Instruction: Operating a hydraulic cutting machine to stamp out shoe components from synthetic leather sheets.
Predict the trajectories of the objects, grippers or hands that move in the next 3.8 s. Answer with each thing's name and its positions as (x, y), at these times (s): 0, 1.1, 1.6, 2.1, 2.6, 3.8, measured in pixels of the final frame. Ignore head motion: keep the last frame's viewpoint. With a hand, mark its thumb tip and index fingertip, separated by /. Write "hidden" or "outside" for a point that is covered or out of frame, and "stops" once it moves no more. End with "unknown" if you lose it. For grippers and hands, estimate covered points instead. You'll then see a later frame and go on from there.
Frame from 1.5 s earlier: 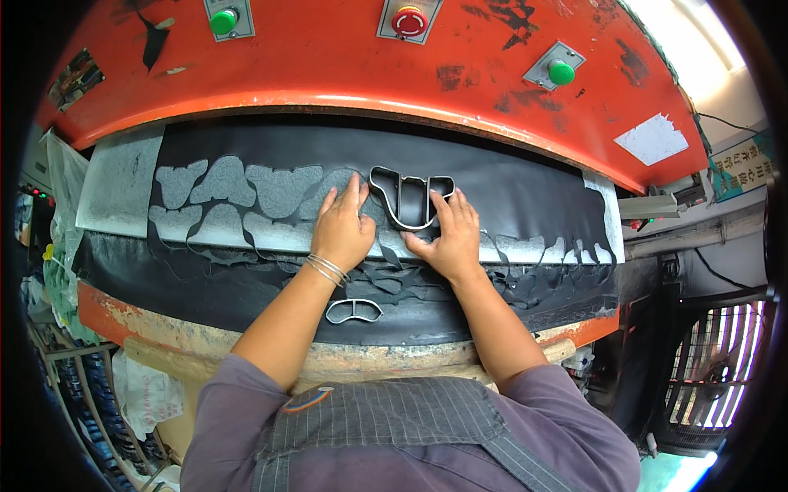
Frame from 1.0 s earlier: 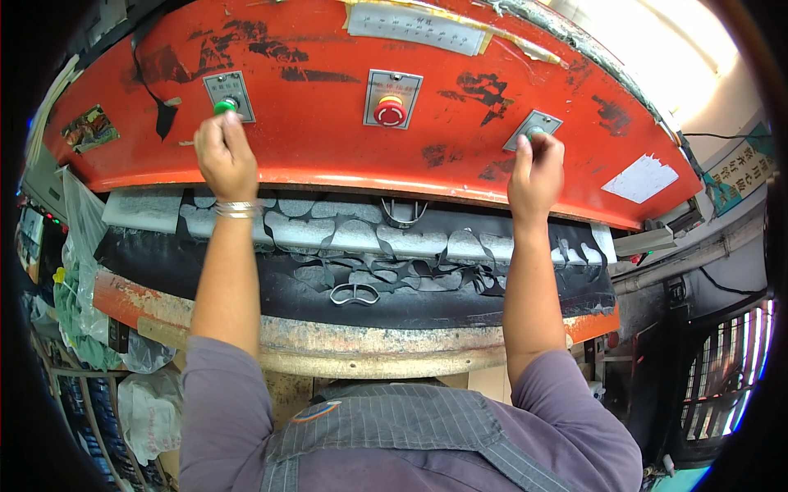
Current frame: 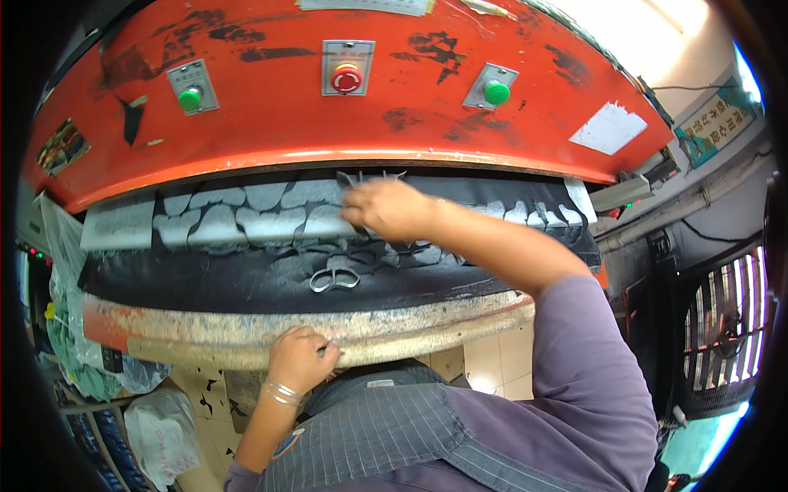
large bell-shaped metal cutting die: (372, 184) (433, 189) (432, 191) (425, 192) hidden (451, 186)
sliding press table with worn front rail: (339, 330) (356, 324) (356, 324) (356, 324) (354, 316) (385, 333)
left hand: (331, 344)/(322, 348) (403, 217)/(394, 189) (403, 218)/(395, 194) (201, 128)/(206, 130) (355, 335)/(349, 335) (421, 316)/(419, 289)
right hand: (362, 230)/(356, 223) (449, 215)/(461, 184) (449, 216)/(458, 188) (487, 140)/(506, 123) (398, 351)/(389, 322) (473, 177)/(476, 178)

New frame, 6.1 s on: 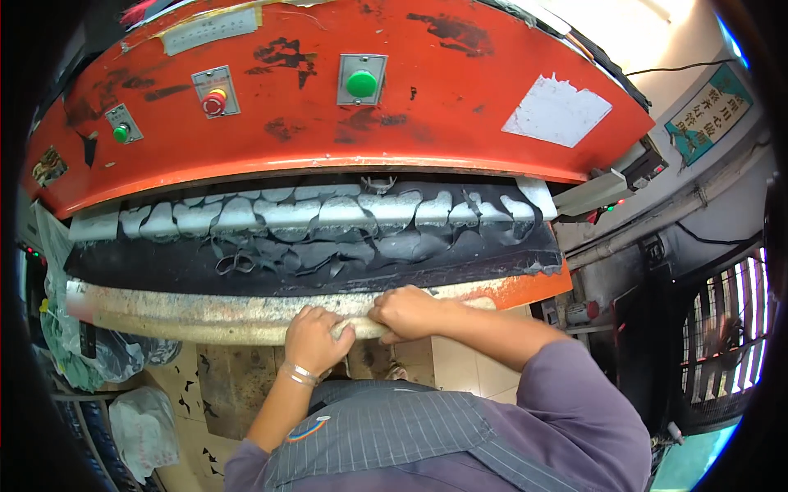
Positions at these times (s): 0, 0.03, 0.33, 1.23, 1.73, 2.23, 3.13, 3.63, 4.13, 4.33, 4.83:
large bell-shaped metal cutting die: (378, 184) (378, 184) (378, 192) (428, 181) (429, 186) (412, 174) (419, 204) (422, 216) (461, 309) (460, 345) (432, 424)
sliding press table with worn front rail: (283, 311) (283, 310) (284, 315) (293, 324) (293, 324) (293, 324) (289, 320) (255, 366) stops
left hand: (350, 325)/(340, 322) (350, 325)/(339, 322) (355, 294)/(349, 296) (401, 217)/(386, 191) (408, 221)/(394, 195) (157, 149)/(131, 149) (389, 332)/(376, 333) (441, 324)/(432, 322) (446, 303)/(455, 280) (462, 343)/(464, 317) (411, 439)/(428, 421)
right hand: (382, 331)/(382, 313) (383, 319)/(383, 304) (360, 196)/(353, 196) (448, 217)/(448, 188) (455, 221)/(454, 192) (395, 135)/(407, 102) (416, 351)/(409, 326) (435, 242)/(426, 192) (476, 328)/(465, 283) (475, 356)/(458, 335) (459, 421)/(432, 436)

